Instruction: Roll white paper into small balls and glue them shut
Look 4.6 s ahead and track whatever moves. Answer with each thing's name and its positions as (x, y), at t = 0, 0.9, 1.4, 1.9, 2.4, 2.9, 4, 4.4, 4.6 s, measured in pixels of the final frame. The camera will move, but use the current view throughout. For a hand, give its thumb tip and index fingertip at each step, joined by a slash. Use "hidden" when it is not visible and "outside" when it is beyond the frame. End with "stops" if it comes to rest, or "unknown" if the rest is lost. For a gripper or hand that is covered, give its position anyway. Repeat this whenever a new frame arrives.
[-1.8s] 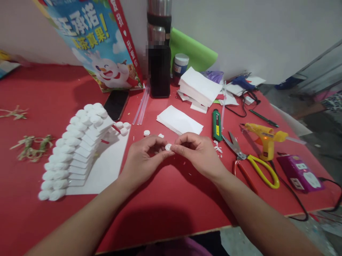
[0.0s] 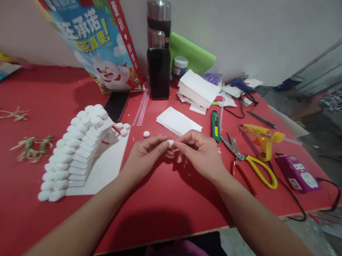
small white paper ball: (170, 143) (162, 139) (167, 140) (167, 142) (175, 149) (178, 156) stops
scissors with red and yellow handles: (245, 161) (243, 160) (247, 162) (245, 166) (220, 172) (200, 173) (209, 170) (200, 170) (198, 169)
left hand: (174, 144)/(173, 142) (163, 135)/(166, 146) (168, 142)/(169, 139) (167, 144)/(168, 141) (175, 153)/(173, 148) (179, 160)/(178, 154) (180, 156)/(178, 153) (180, 159)/(176, 154) (180, 158)/(175, 153)
right hand: (173, 142)/(177, 147) (252, 163)/(253, 166) (255, 168)/(254, 165) (245, 176)/(246, 160) (201, 191)/(213, 161) (179, 198)/(193, 163) (189, 189)/(199, 160) (180, 189)/(193, 160) (178, 191)/(191, 160)

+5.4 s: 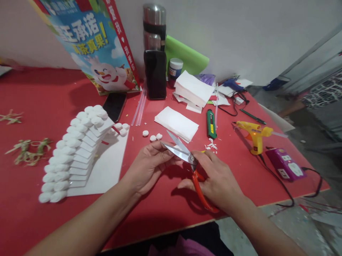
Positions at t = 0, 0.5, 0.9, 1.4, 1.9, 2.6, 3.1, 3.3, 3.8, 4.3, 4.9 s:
small white paper ball: (177, 149) (177, 150) (181, 155) (182, 158) (185, 163) (177, 150) (176, 148) (177, 150) (175, 158) (168, 151) (174, 149)
scissors with red and yellow handles: (195, 165) (195, 166) (197, 168) (197, 170) (203, 173) (229, 168) (239, 165) (242, 160) (240, 157) stops
left hand: (179, 152)/(174, 148) (181, 154)/(177, 149) (184, 159)/(180, 155) (185, 162)/(182, 160) (188, 162)/(184, 159) (177, 153)/(176, 147) (175, 151)/(174, 145) (177, 153)/(175, 146) (176, 155)/(182, 154) (168, 147)/(177, 146) (175, 142)/(177, 152)
right hand: (178, 180)/(189, 158) (183, 176)/(192, 159) (181, 183)/(192, 158) (179, 186)/(192, 162) (188, 186)/(199, 165) (231, 147)/(209, 170) (226, 167)/(231, 166) (235, 161)/(242, 162) (163, 122)/(158, 124) (155, 117)/(153, 122) (183, 167)/(175, 139)

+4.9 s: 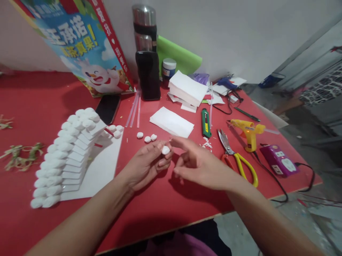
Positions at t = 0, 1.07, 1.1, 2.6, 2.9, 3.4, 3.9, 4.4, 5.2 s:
small white paper ball: (166, 150) (171, 150) (171, 150) (169, 150) (163, 145) (165, 146) (167, 145) (163, 146) (135, 140)
left hand: (166, 143)/(169, 153) (172, 153)/(169, 146) (172, 154)/(170, 146) (174, 155)/(175, 148) (169, 150)/(165, 146) (168, 150)/(168, 145) (169, 147)/(164, 146) (164, 148)/(167, 144) (138, 139)/(136, 139)
right hand: (176, 167)/(168, 140) (182, 149)/(181, 157) (181, 149)/(181, 158) (167, 141)/(170, 146) (171, 133)/(170, 140) (166, 144)/(167, 144) (166, 145)/(168, 141) (165, 144)/(166, 144) (186, 132)/(182, 131)

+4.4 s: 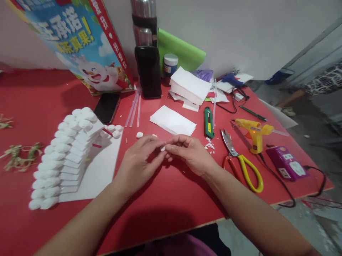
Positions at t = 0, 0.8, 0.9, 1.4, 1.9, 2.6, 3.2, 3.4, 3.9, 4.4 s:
small white paper ball: (163, 149) (135, 141) (134, 141) hidden hidden hidden hidden hidden hidden hidden
left hand: (164, 150)/(167, 146) (137, 139)/(136, 140) (140, 139)/(139, 136) (146, 138)/(153, 138) (150, 143)/(154, 137) (148, 138)/(153, 140) (154, 139)/(153, 127) (164, 139)/(162, 128) (150, 132)/(154, 125) (153, 132)/(148, 113)
right hand: (164, 147)/(166, 146) (187, 132)/(183, 131) (186, 134)/(182, 132) (184, 134)/(180, 131) (159, 187)/(169, 151) (164, 155)/(158, 139) (195, 139)/(190, 139) (181, 136)/(183, 132) (188, 130)/(188, 133) (181, 135)/(184, 131)

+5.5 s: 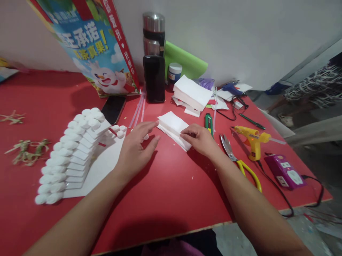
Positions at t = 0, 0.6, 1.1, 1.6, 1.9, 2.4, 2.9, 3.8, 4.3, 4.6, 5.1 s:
white tissue paper sheet: (175, 127) (173, 126) (176, 137) (171, 152) (174, 152) (179, 150) (180, 155) (178, 154) (174, 151) (179, 158) (186, 170)
left hand: (158, 136)/(160, 125) (158, 136)/(160, 126) (157, 130)/(152, 116) (167, 139)/(164, 133) (162, 136)/(160, 141) (157, 139)/(163, 137) (168, 140)/(169, 151) (165, 143)/(171, 137) (160, 140)/(164, 141) (163, 142)/(165, 143) (173, 155)/(175, 150)
right hand: (182, 135)/(182, 137) (180, 137)/(181, 141) (194, 130)/(195, 133) (171, 147)/(173, 148) (175, 142)/(171, 133) (183, 137)/(180, 137) (182, 141)/(178, 141) (179, 143)/(180, 140) (190, 138)/(192, 132) (185, 145)/(187, 143) (176, 147)/(177, 159)

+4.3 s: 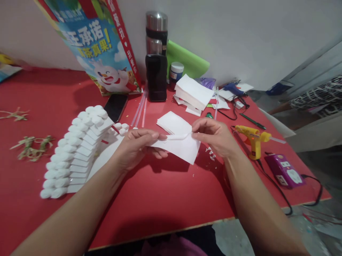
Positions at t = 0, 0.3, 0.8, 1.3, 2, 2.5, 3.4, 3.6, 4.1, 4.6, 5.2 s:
white tissue paper sheet: (179, 146) (180, 152) (186, 164) (185, 154) (183, 152) (189, 157) (189, 157) (190, 157) (191, 158) (192, 158) (194, 161)
left hand: (162, 137)/(166, 139) (166, 140)/(167, 140) (175, 153)/(176, 148) (170, 145)/(173, 141) (172, 148)/(175, 143) (170, 149)/(175, 147) (173, 148)/(172, 148) (173, 146)/(172, 148) (169, 144)/(173, 145) (170, 144)/(169, 149) (166, 147)/(174, 138)
right hand: (192, 136)/(194, 131) (186, 143)/(189, 141) (178, 145)/(179, 157) (180, 149)/(173, 139) (187, 151)/(178, 149) (183, 159)/(180, 160) (171, 151)/(174, 154) (171, 148)/(175, 154) (173, 144)/(177, 148) (172, 145)/(177, 150) (175, 144)/(178, 150)

